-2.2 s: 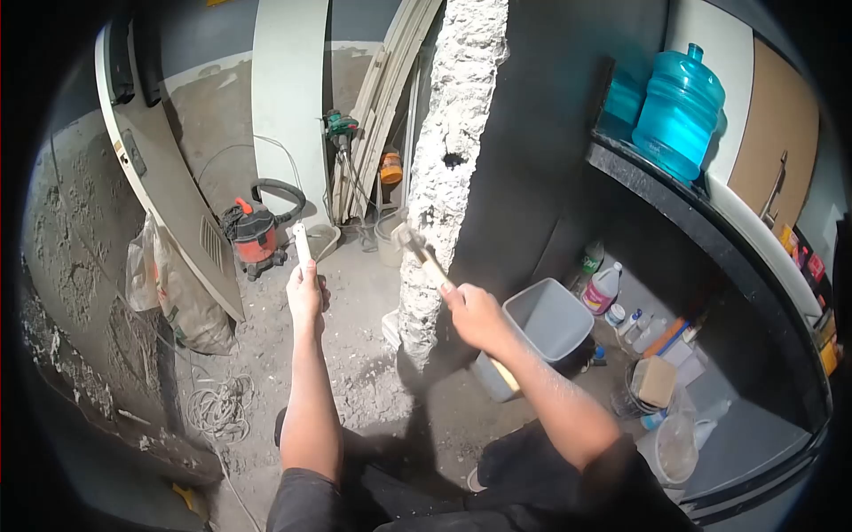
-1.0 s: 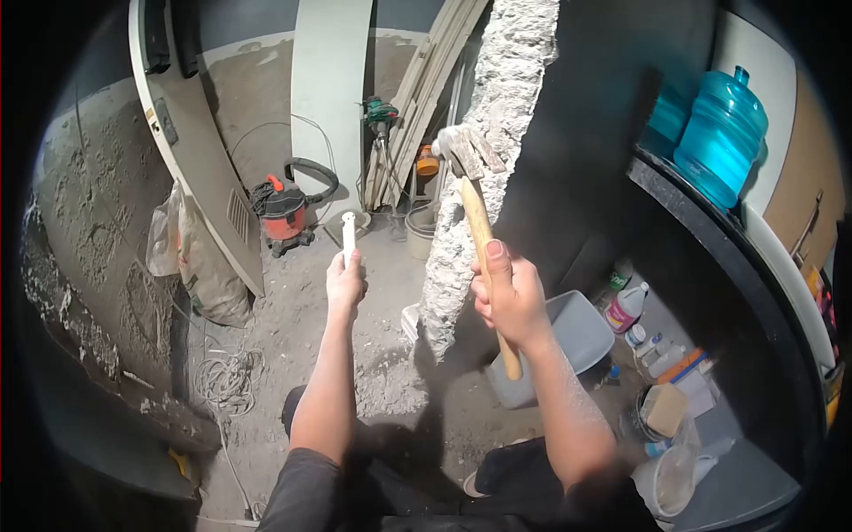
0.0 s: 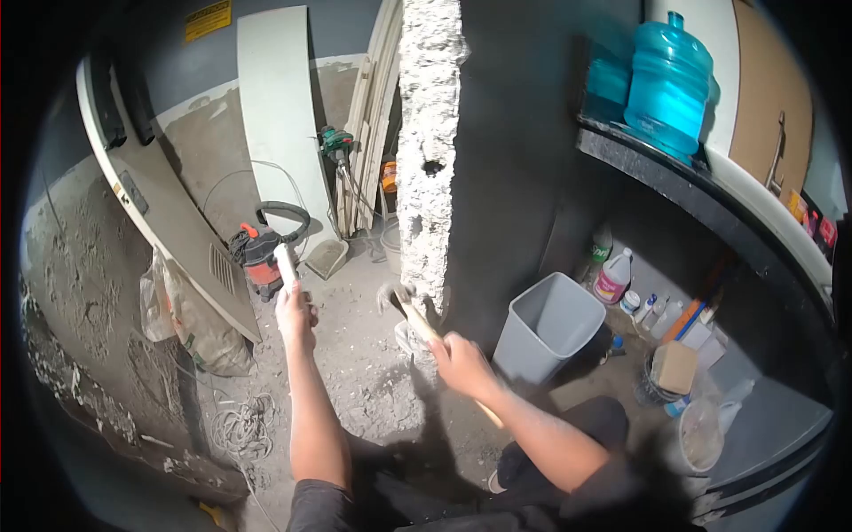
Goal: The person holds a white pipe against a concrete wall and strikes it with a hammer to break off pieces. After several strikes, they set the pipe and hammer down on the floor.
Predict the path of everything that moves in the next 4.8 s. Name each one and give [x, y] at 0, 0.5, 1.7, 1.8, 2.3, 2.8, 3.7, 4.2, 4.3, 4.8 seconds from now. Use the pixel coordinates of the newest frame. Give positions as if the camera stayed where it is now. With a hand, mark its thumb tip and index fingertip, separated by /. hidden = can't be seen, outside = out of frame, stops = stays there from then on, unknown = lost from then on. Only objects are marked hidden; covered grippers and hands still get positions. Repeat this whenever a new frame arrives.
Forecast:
claw hammer with wooden handle: [426, 331] [469, 284] [369, 163] [354, 158] [309, 165] [312, 160] [359, 192] [368, 193] [356, 186] [356, 189]
short white pipe: [288, 270] [381, 220] [389, 222] [385, 218] [379, 216] [377, 216] [378, 216] [382, 221] [381, 220] [388, 234]
left hand: [295, 281]/[300, 286] [383, 233]/[385, 229] [389, 232]/[387, 233] [385, 229]/[383, 230] [377, 227]/[378, 237] [377, 226]/[384, 237] [377, 225]/[378, 242] [382, 227]/[382, 246] [381, 227]/[381, 247] [388, 247]/[383, 242]
right hand: [431, 341]/[446, 350] [474, 308]/[477, 320] [408, 188]/[383, 152] [389, 180]/[367, 151] [344, 174]/[322, 159] [344, 171]/[325, 155] [384, 204]/[367, 187] [395, 201]/[382, 190] [383, 197]/[370, 183] [391, 212]/[369, 189]

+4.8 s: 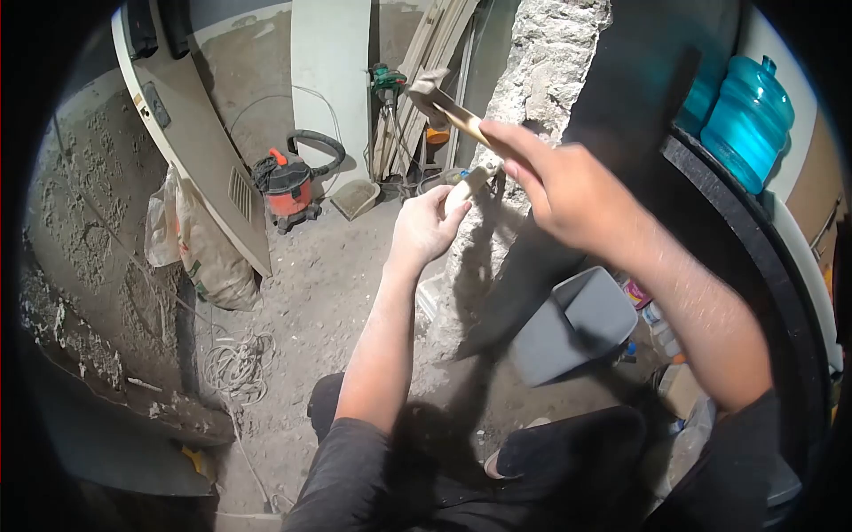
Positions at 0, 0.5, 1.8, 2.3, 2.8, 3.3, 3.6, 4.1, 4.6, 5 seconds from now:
claw hammer with wooden handle: [474, 126] [548, 275] [559, 275] [540, 293] [557, 323] [518, 273] [563, 325] [554, 309] [550, 313] [563, 322]
short white pipe: [467, 189] [487, 203] [488, 197] [508, 225] [498, 221] [489, 216] [497, 228] [490, 230] [497, 230] [490, 226]
left hand: [466, 204]/[457, 196] [482, 225]/[470, 206] [486, 226]/[475, 218] [501, 249]/[490, 238] [495, 243]/[489, 236] [486, 237]/[481, 234] [493, 249]/[489, 241] [486, 249]/[481, 247] stops
right hand: [514, 167]/[491, 130] [549, 297]/[514, 300] [549, 291]/[523, 293] [533, 314]/[512, 314] [559, 336]/[531, 340] [516, 285]/[501, 300] [550, 346]/[527, 323] [551, 327]/[523, 323] [544, 330]/[517, 321] [552, 334]/[523, 319]

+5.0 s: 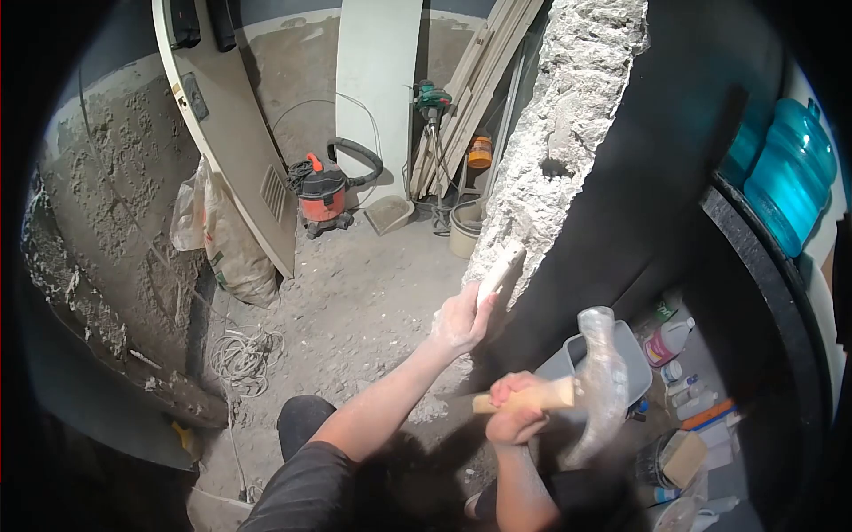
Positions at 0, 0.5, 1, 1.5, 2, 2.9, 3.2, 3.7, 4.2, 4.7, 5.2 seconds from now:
claw hammer with wooden handle: [552, 395] [527, 375] [539, 365] [572, 403] [527, 363] [487, 410] [475, 418] [464, 438] [464, 434] [464, 420] [527, 392]
short white pipe: [498, 273] [497, 294] [500, 262] [500, 261] [491, 264] [346, 352] [375, 366] [380, 366] [372, 364] [391, 362] [413, 201]
left hand: [490, 296]/[483, 293] [490, 312]/[488, 303] [494, 284]/[492, 280] [493, 282]/[491, 281] [486, 282]/[483, 278] [353, 375]/[341, 377] [374, 389]/[358, 382] [374, 391]/[355, 381] [365, 389]/[350, 377] [393, 381]/[373, 376] [420, 220]/[428, 217]
right hand: [534, 408]/[511, 383] [515, 396]/[495, 381] [535, 386]/[509, 380] [551, 429]/[529, 390] [514, 387]/[497, 374] [479, 407]/[484, 411] [465, 416]/[472, 423] [455, 435]/[455, 438] [463, 427]/[460, 428] [469, 416]/[462, 420] [509, 400]/[512, 398]

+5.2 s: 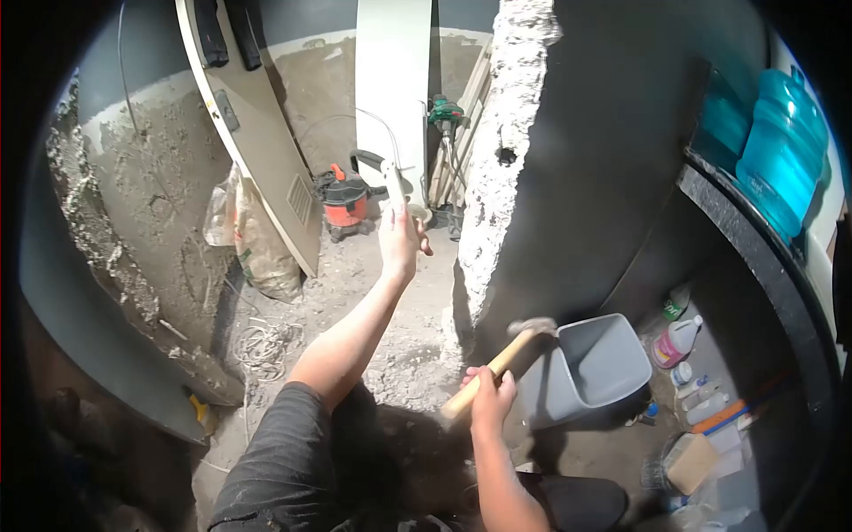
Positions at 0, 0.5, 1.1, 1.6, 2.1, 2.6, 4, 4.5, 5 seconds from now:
claw hammer with wooden handle: [501, 362] [569, 362] [501, 379] [533, 381] [518, 327] [524, 312] [473, 150] [499, 167] [502, 186]
short white pipe: [395, 190] [447, 250] [470, 273] [488, 225] [482, 221] [482, 216] [462, 193] [452, 186] [454, 189]
left hand: [400, 204]/[410, 204] [440, 269]/[445, 267] [460, 289]/[461, 269] [481, 246]/[478, 230] [474, 244]/[465, 235] [470, 240]/[466, 236] [455, 220]/[448, 225] [454, 198]/[435, 203] [449, 196]/[435, 203]
right hand: [482, 367]/[487, 368] [530, 344]/[531, 347] [476, 373]/[478, 388] [502, 363]/[503, 376] [487, 322]/[490, 334] [495, 305]/[497, 316] [455, 207]/[481, 209] [472, 205]/[496, 227] [478, 218]/[503, 232]

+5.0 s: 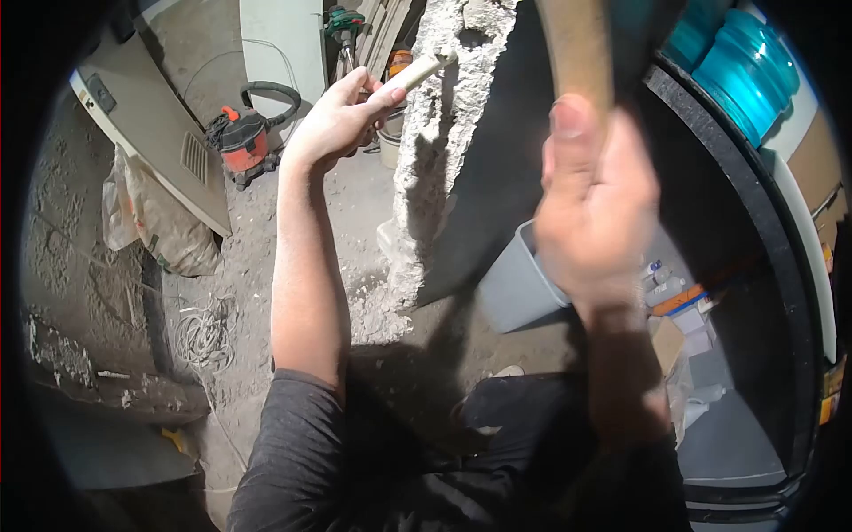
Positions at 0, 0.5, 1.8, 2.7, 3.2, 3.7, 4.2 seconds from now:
claw hammer with wooden handle: [580, 60] [606, 38] [481, 137] [567, 161] [486, 145] [485, 157] [474, 134]
short white pipe: [409, 78] [408, 79] [394, 92] [400, 92] stops
left hand: [404, 89]/[381, 101] [402, 90]/[380, 104] [398, 96]/[371, 114] [392, 106]/[376, 118] [394, 121]/[379, 123] stops
right hand: [563, 103]/[556, 126] [563, 75]/[565, 128] [490, 169]/[512, 183] [545, 196]/[518, 224] [460, 182]/[488, 184] [464, 181]/[487, 183] [469, 159]/[493, 177]

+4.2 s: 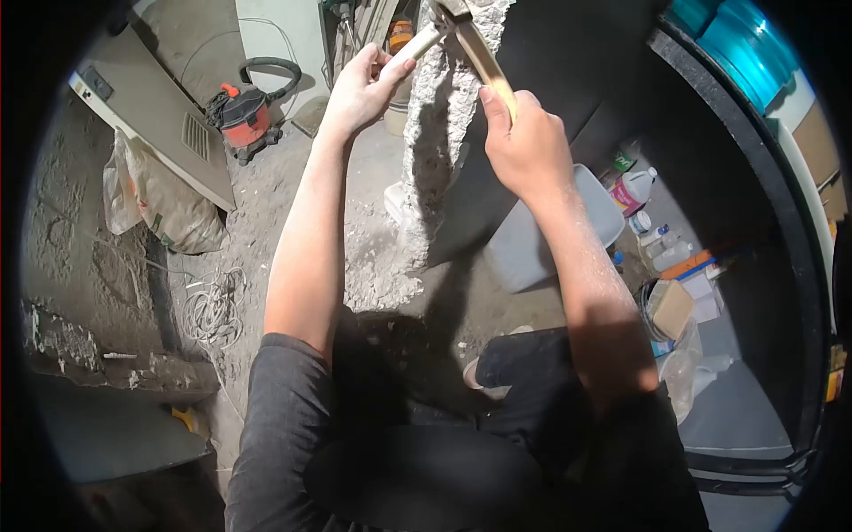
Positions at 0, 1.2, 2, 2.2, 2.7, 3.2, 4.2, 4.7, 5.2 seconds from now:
claw hammer with wooden handle: [490, 73] [470, 60] outside [450, 44] [451, 39] [582, 57] [515, 287] [577, 274] [586, 280]
short white pipe: [414, 48] [400, 61] [403, 61] [398, 71] [406, 78] [229, 140] [451, 132] [427, 46] [382, 133]
left hand: [412, 64]/[391, 74] [405, 64]/[389, 75] [400, 75]/[388, 90] [401, 76]/[389, 91] [409, 84]/[393, 98] [223, 141]/[241, 135] [465, 158]/[455, 153] [438, 70]/[430, 77] [402, 150]/[390, 145]
right hand: [487, 95]/[508, 116] [479, 80]/[508, 105] outside [467, 71]/[503, 73] [457, 42]/[491, 48] [567, 74]/[583, 88] [499, 286]/[504, 303] [559, 272]/[566, 292] [570, 276]/[577, 297]

